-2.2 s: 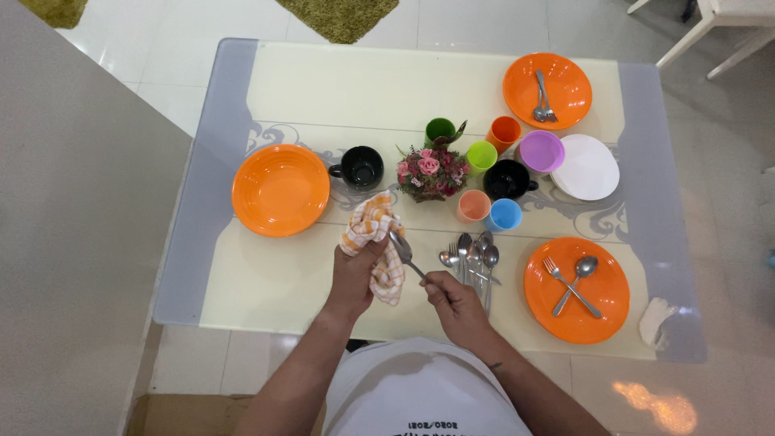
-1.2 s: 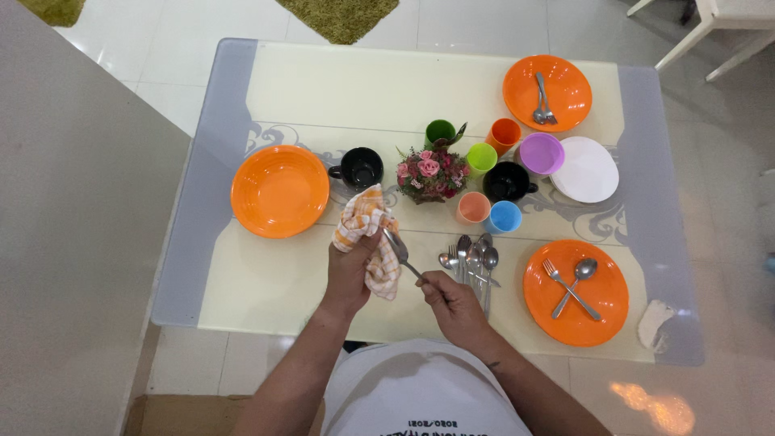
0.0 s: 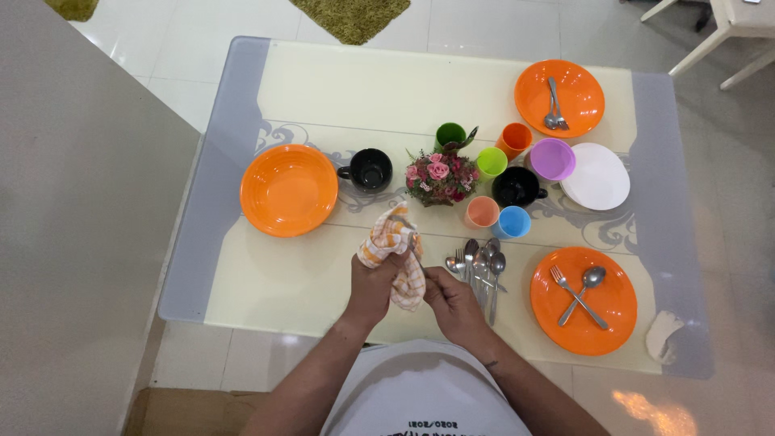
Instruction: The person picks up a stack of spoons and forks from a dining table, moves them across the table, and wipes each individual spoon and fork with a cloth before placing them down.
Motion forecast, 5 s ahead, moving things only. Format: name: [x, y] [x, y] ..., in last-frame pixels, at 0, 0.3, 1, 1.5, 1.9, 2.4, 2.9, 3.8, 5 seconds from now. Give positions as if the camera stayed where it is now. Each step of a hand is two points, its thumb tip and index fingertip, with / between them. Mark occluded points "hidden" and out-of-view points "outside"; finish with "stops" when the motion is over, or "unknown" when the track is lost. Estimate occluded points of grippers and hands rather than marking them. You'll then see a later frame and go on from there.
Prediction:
orange and white checked cloth: [395, 251] [397, 250] [406, 258] [422, 272] [424, 276] [418, 275] [425, 280] [423, 286] [420, 281]
steel spoon: [419, 259] [432, 234] [417, 231] [437, 247] [445, 242] [436, 249] [454, 238] stops
left hand: [405, 249]/[407, 236] [407, 257]/[409, 244] [416, 263]/[423, 256] [430, 283]/[431, 276] [428, 285]/[431, 279] [425, 281]/[428, 274] [430, 286]/[436, 283] [429, 297]/[434, 292] [427, 291]/[431, 286]
right hand: [425, 286]/[416, 279] [436, 269]/[423, 267] [450, 254]/[445, 252] [452, 241]/[442, 238] [469, 225]/[461, 215] [454, 237]/[443, 231] [482, 220]/[474, 213] [490, 217]/[481, 214] [486, 216]/[479, 208]

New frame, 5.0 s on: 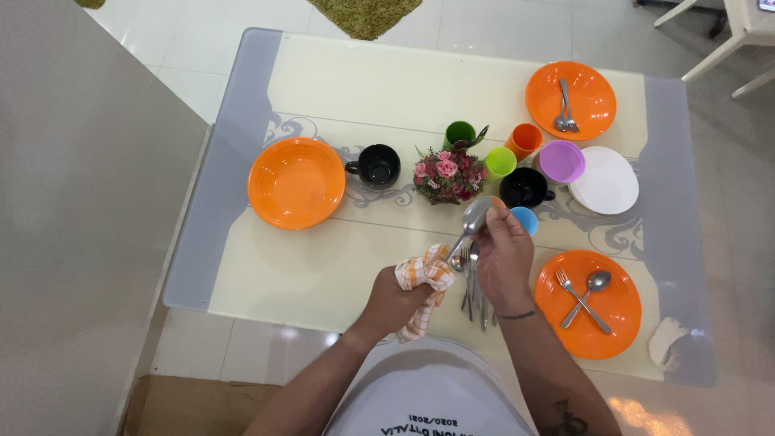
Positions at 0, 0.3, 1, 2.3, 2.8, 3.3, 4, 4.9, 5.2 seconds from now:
orange and white checked cloth: [425, 277] [415, 276] [352, 272] [352, 260] [362, 258] [367, 260] [366, 267] [400, 239] [407, 244]
steel spoon: [464, 234] [490, 218] [511, 92] [467, 128] [470, 123] stops
steel spoon: hidden hidden hidden hidden hidden [486, 264] [482, 266] [438, 238] [424, 232]
left hand: [432, 288]/[436, 283] [422, 285]/[427, 278] [358, 274]/[360, 272] [358, 263]/[359, 261] [371, 262]/[371, 262] [375, 263]/[378, 264] [373, 270]/[375, 263] [384, 245]/[403, 229] [412, 265]/[418, 236]
right hand: [495, 214]/[487, 206] [534, 189]/[520, 190] [526, 81]/[524, 73] [470, 107]/[479, 104] [484, 147]/[490, 145] [479, 274]/[484, 276] [472, 281]/[480, 283] [441, 258]/[439, 251] [428, 265]/[425, 247]

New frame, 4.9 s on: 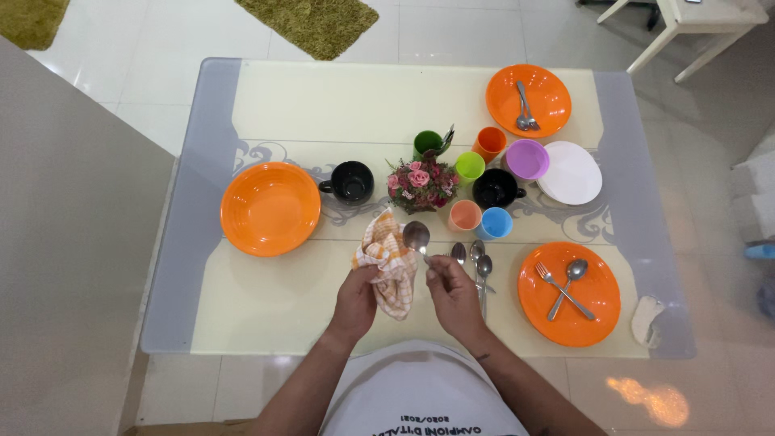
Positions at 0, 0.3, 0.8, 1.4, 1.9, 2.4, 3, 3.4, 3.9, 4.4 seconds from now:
orange and white checked cloth: [387, 259] [395, 264] [385, 267] [375, 263] stops
steel spoon: [424, 252] [410, 249] [410, 262] [411, 278] [400, 258] [405, 269] [396, 258] [404, 267] [398, 257] [409, 269]
left hand: [372, 268]/[389, 249] [403, 283]/[404, 254] [393, 267]/[394, 254] [386, 268]/[377, 250] [391, 261]/[390, 248] [376, 268]/[371, 251] [390, 262]/[387, 248] [376, 267]/[376, 246] [390, 261]/[385, 244] [382, 268]/[371, 250]
right hand: [430, 272]/[427, 265] [418, 281]/[413, 263] [417, 295]/[405, 281] [420, 291]/[413, 276] [419, 286]/[411, 273] [418, 285]/[414, 274] [417, 284]/[407, 272] [420, 284]/[414, 272] [420, 286]/[411, 277] [422, 288]/[420, 282]

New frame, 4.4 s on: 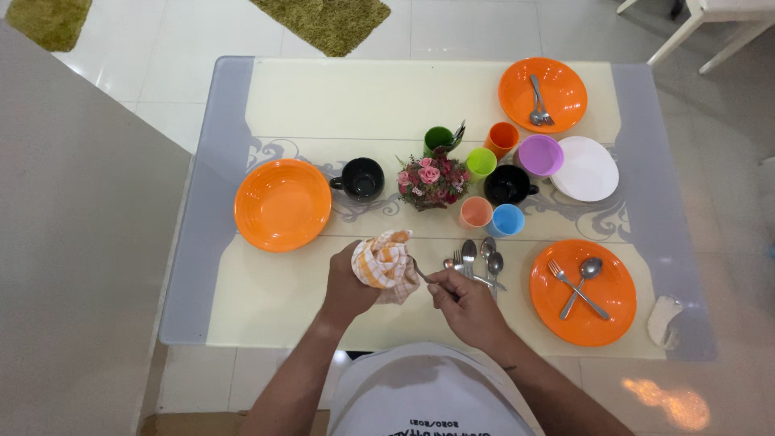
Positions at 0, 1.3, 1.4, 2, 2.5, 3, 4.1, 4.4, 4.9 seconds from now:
orange and white checked cloth: [385, 264] [380, 254] [385, 257] [386, 266] [385, 266] [379, 267] [352, 270] [337, 282] [339, 287]
steel spoon: [419, 271] [441, 250] [430, 255] [406, 259] [408, 261] [415, 276] [363, 256] [348, 270] [355, 277]
left hand: [392, 269]/[382, 250] [384, 266]/[386, 240] [389, 267]/[393, 243] [398, 273]/[391, 239] [398, 273]/[395, 248] [387, 273]/[382, 244] [350, 262]/[362, 254] [335, 277]/[347, 268] [346, 298]/[347, 276]
right hand: [432, 290]/[430, 285] [452, 272]/[448, 262] [441, 277]/[437, 266] [427, 290]/[422, 281] [430, 285]/[423, 279] [440, 290]/[436, 284] [394, 298]/[391, 292] [373, 317]/[373, 311] [382, 321]/[374, 309]

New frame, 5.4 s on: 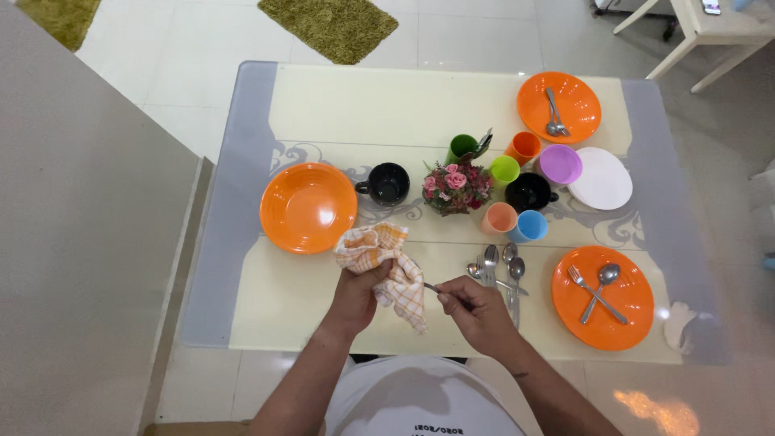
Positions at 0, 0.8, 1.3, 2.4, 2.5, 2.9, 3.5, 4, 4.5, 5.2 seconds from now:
orange and white checked cloth: [384, 263] [467, 255] [479, 257] [503, 305] [515, 304] [523, 305] [526, 306] [523, 306] [518, 308] [534, 284]
steel spoon: [424, 283] [474, 238] [491, 244] [537, 352] [552, 352] [558, 344] [562, 345] [559, 346] [558, 347] [549, 285]
orange plate with crossed fork and spoon: [602, 298] [602, 298] [602, 298] [602, 298] [602, 298] [584, 276] [579, 275] [573, 277] stops
left hand: [387, 263]/[388, 246] [478, 258]/[468, 236] [485, 250]/[476, 231] [507, 297]/[502, 284] [518, 298]/[514, 283] [524, 298]/[524, 288] [530, 299]/[528, 288] [524, 300]/[523, 292] [519, 302]/[517, 293] [540, 283]/[534, 265]
right hand: [441, 300]/[439, 293] [492, 276]/[488, 269] [516, 280]/[509, 275] [659, 289]/[660, 288] [658, 286]/[660, 285] [631, 290]/[622, 290] [629, 289]/[617, 289] [626, 292]/[616, 293] [641, 294]/[636, 291] [578, 328]/[565, 321]

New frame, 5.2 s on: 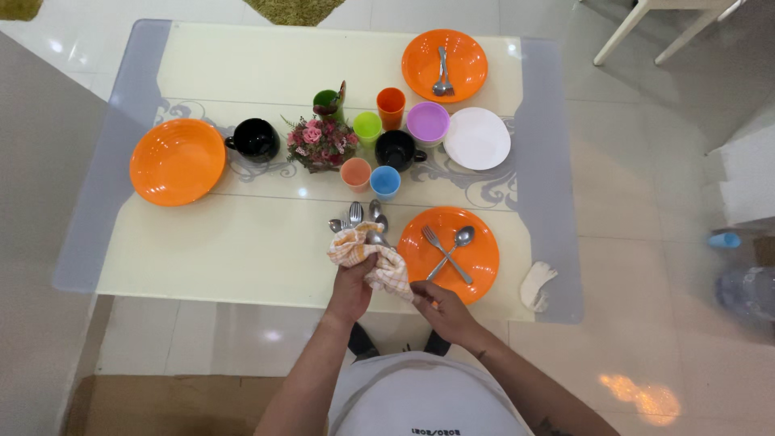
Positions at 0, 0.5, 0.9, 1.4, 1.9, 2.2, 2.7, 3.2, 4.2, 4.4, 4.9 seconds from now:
orange and white checked cloth: [371, 254] [324, 256] [309, 267] [270, 236] [289, 205] [280, 191] [268, 186] [255, 200] [261, 217] stops
steel spoon: [390, 257] [359, 280] [320, 254] [312, 249] [297, 192] [294, 188] [279, 174] [265, 171] [290, 173] [277, 182] [292, 173]
left hand: [374, 254]/[375, 237] [325, 256]/[328, 237] [311, 265]/[306, 238] [272, 233]/[276, 219] [297, 209]/[287, 182] [278, 188]/[283, 178] [275, 186]/[274, 174] [257, 202]/[262, 188] [265, 220]/[272, 198] [265, 215]/[271, 197] [263, 224]/[269, 203]
right hand: [415, 298]/[410, 292] [373, 299]/[371, 293] [342, 305]/[337, 303] [332, 261]/[328, 255] [329, 240]/[321, 235] [335, 228]/[327, 222] [295, 231]/[294, 240] [296, 194]/[294, 183] [303, 149]/[297, 152] [283, 168]/[277, 172] [311, 142]/[305, 144]

